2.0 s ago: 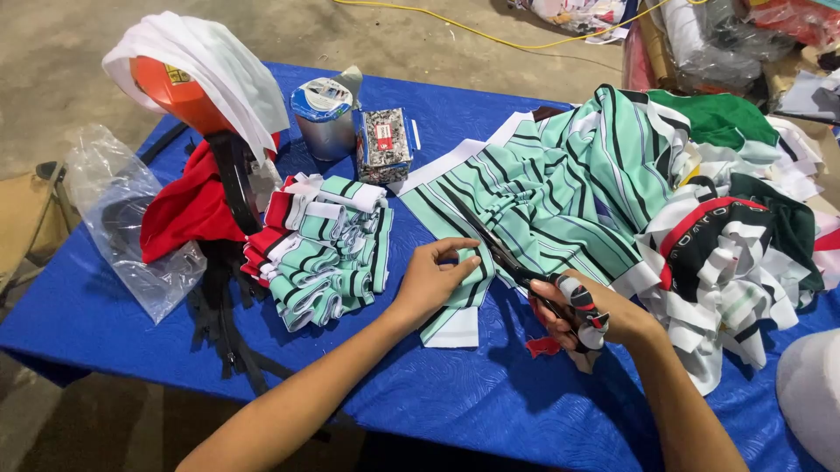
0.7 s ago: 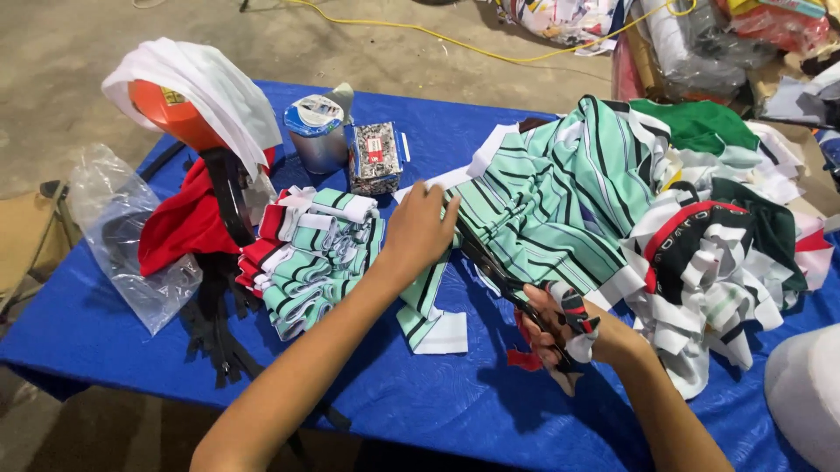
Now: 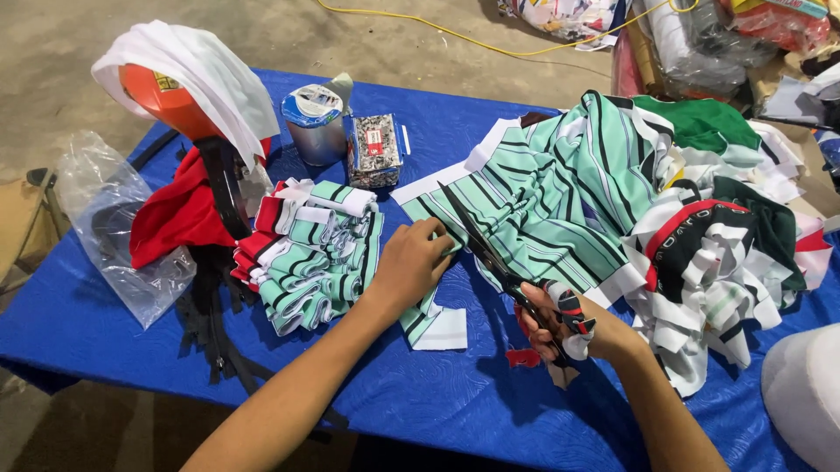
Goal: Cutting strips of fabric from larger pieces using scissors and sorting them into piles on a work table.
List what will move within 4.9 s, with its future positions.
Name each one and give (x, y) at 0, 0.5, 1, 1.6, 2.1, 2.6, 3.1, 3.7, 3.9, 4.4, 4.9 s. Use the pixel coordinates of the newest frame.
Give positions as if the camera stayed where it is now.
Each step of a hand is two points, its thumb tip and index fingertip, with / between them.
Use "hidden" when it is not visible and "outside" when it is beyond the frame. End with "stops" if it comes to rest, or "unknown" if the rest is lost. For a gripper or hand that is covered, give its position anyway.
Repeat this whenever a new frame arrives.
large scissors with cloth-wrapped handles: (503, 273) (506, 270) (506, 269) (504, 271) (501, 267) (495, 261) (490, 258) (503, 269) (497, 269) (484, 267) (483, 267)
narrow mint striped fabric strip: (430, 296) (426, 311) (425, 313) (423, 315) (425, 314) (425, 316) (425, 317) (440, 276) (440, 276) (432, 265) (431, 266)
large mint striped fabric piece: (555, 194) (555, 194) (555, 194) (555, 194) (555, 194) (555, 194) (555, 194) (562, 194) (575, 193) (568, 195) (568, 195)
left hand: (446, 257)/(448, 250) (449, 254)/(462, 246) (451, 255)/(463, 245) (452, 256)/(463, 246) (453, 256)/(463, 247) (454, 259)/(463, 250) (458, 264)/(466, 255) (541, 210)/(504, 216) (543, 208)/(513, 222) (436, 222)/(404, 212) (428, 210)/(421, 209)
right hand: (508, 306)/(536, 344) (514, 297)/(541, 336) (517, 297)/(544, 339) (515, 295)/(544, 336) (515, 291)/(545, 330) (506, 287)/(540, 323) (503, 290)/(536, 327) (504, 289)/(531, 324) unknown

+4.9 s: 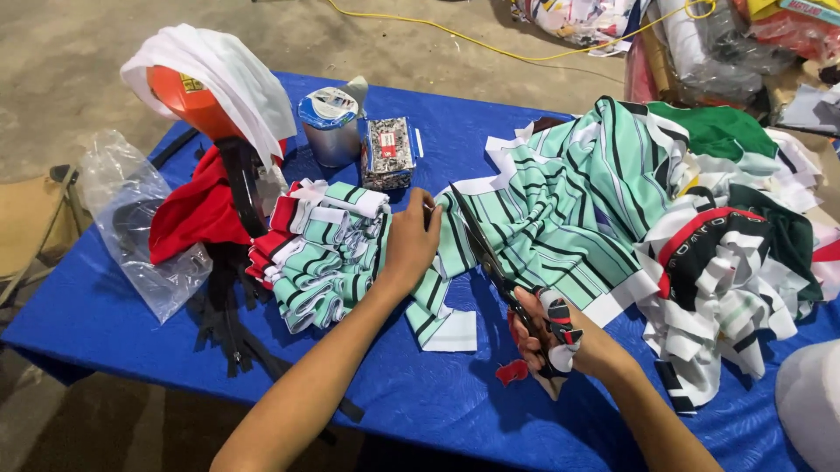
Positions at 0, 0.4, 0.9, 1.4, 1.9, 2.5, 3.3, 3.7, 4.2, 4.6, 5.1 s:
large scissors with cloth-wrapped handles: (493, 267) (493, 267) (491, 268) (492, 268) (492, 269) (489, 265) (487, 261) (486, 264) (486, 258) (485, 258) (483, 250)
left hand: (439, 211)/(433, 209) (432, 217)/(439, 198) (450, 224)/(431, 193) (449, 224)/(421, 188) (446, 225)/(417, 188) stops
right hand: (501, 317)/(525, 356) (500, 313)/(522, 351) (502, 310)/(521, 349) (507, 308)/(524, 347) (507, 308)/(523, 348) (504, 300)/(517, 342) (502, 297)/(513, 339) (502, 295)/(511, 338) (499, 286)/(507, 330) (500, 290)/(507, 333) (503, 274)/(508, 318)

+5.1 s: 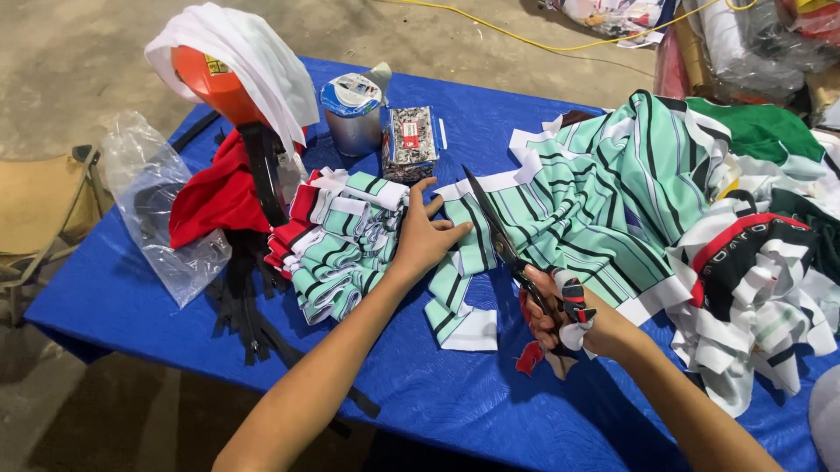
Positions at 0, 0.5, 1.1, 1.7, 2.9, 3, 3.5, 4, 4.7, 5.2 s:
large scissors with cloth-wrapped handles: (507, 249) (502, 250) (501, 247) (500, 249) (491, 237) (492, 237) (485, 234) (485, 238) (568, 219) (587, 217)
narrow mint striped fabric strip: (459, 262) (459, 263) (459, 263) (458, 263) (459, 263) (460, 262) (458, 262) (458, 265) (461, 263) (489, 267)
left hand: (470, 224)/(435, 180) (468, 224)/(434, 181) (468, 226)/(434, 181) (469, 227)/(434, 181) (470, 230)/(436, 182) (470, 229)/(436, 182) (470, 229)/(436, 182) (460, 221)/(435, 185) (470, 210)/(472, 204) (505, 231)/(498, 208)
right hand: (528, 275)/(529, 320) (518, 274)/(518, 319) (519, 265)/(517, 311) (518, 263)/(513, 311) (517, 250)/(507, 297) (520, 247)/(511, 296) (496, 247)/(510, 295) (497, 254)/(511, 300) (566, 271)/(584, 246) (522, 245)/(521, 248)

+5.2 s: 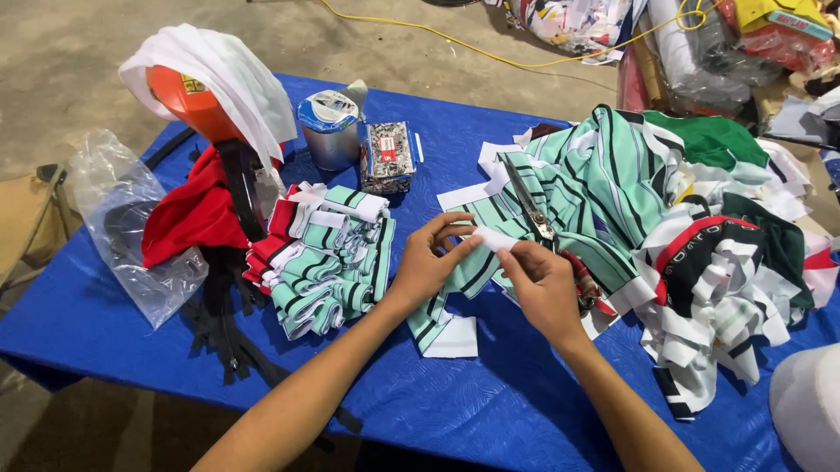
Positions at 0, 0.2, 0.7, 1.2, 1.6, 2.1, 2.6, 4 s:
narrow mint striped fabric strip: (466, 275) (482, 257) (481, 257) (486, 256) (467, 225) (504, 139) (491, 210) (462, 234)
left hand: (479, 240)/(473, 218) (495, 274)/(488, 253) (497, 258)/(472, 270) (485, 310)/(475, 266) (451, 220)/(456, 207) (444, 177)/(495, 135) (486, 252)/(486, 231) (483, 200)/(468, 175)
right hand: (496, 253)/(496, 256) (514, 246)/(512, 251) (502, 260)/(511, 235) (537, 243)/(535, 240) (612, 235)/(603, 233) (507, 269)/(508, 260) (478, 302)/(482, 299) (461, 324)/(471, 320)

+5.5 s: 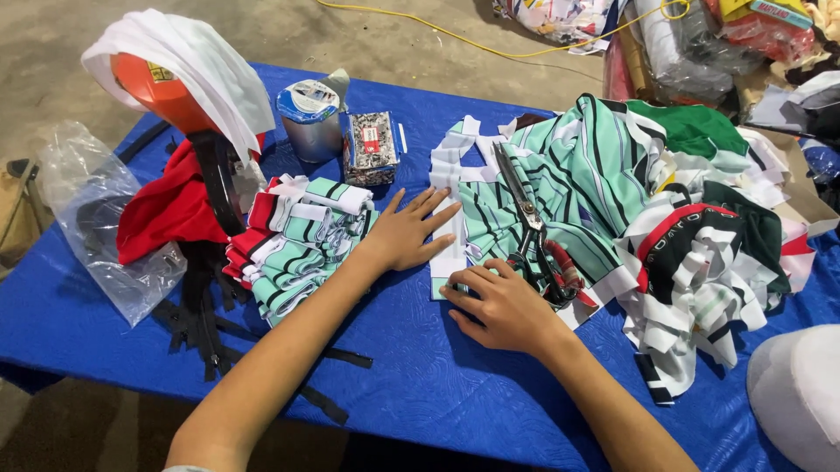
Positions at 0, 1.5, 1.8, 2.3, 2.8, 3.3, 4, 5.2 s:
left hand: (453, 238)/(459, 206) (441, 296)/(440, 290) (440, 305)/(443, 285) (438, 291)/(441, 283) (439, 284)/(443, 273) (437, 272)/(437, 264) (437, 298)/(443, 280) (438, 293)/(437, 288)
right hand: (448, 312)/(445, 296) (454, 298)/(458, 290) (458, 295)/(463, 291) (464, 287)/(461, 280) (461, 281)/(458, 268) (460, 277)/(455, 259) (454, 289)/(461, 285) (454, 291)/(456, 281)

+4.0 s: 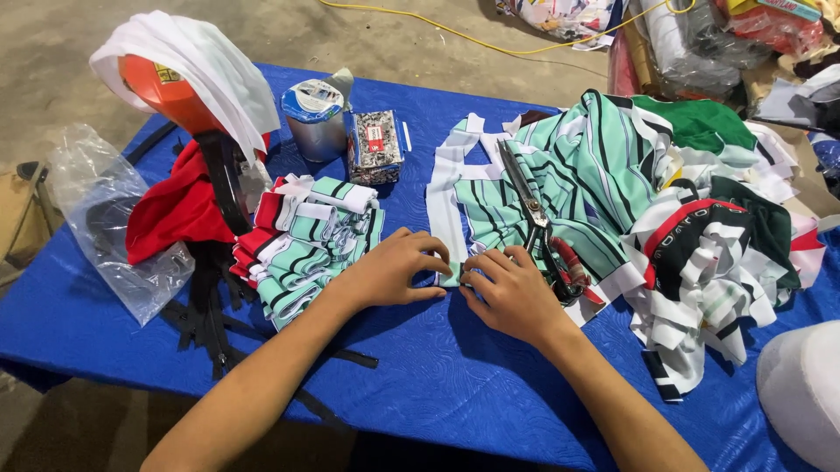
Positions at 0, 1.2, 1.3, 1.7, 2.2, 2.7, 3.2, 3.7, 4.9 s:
left hand: (443, 296)/(449, 278) (444, 291)/(443, 286) (445, 292)/(443, 285) (445, 291)/(444, 285) (448, 292)/(454, 276) (446, 279)/(445, 268) (439, 272)/(441, 258) (438, 299)/(443, 274) (444, 286)/(447, 275)
right hand: (460, 288)/(467, 283) (460, 289)/(462, 279) (461, 287)/(465, 283) (461, 289)/(466, 283) (463, 285)/(460, 277) (465, 275)/(463, 265) (467, 273)/(470, 259) (464, 279)/(462, 268) (462, 285)/(463, 279)

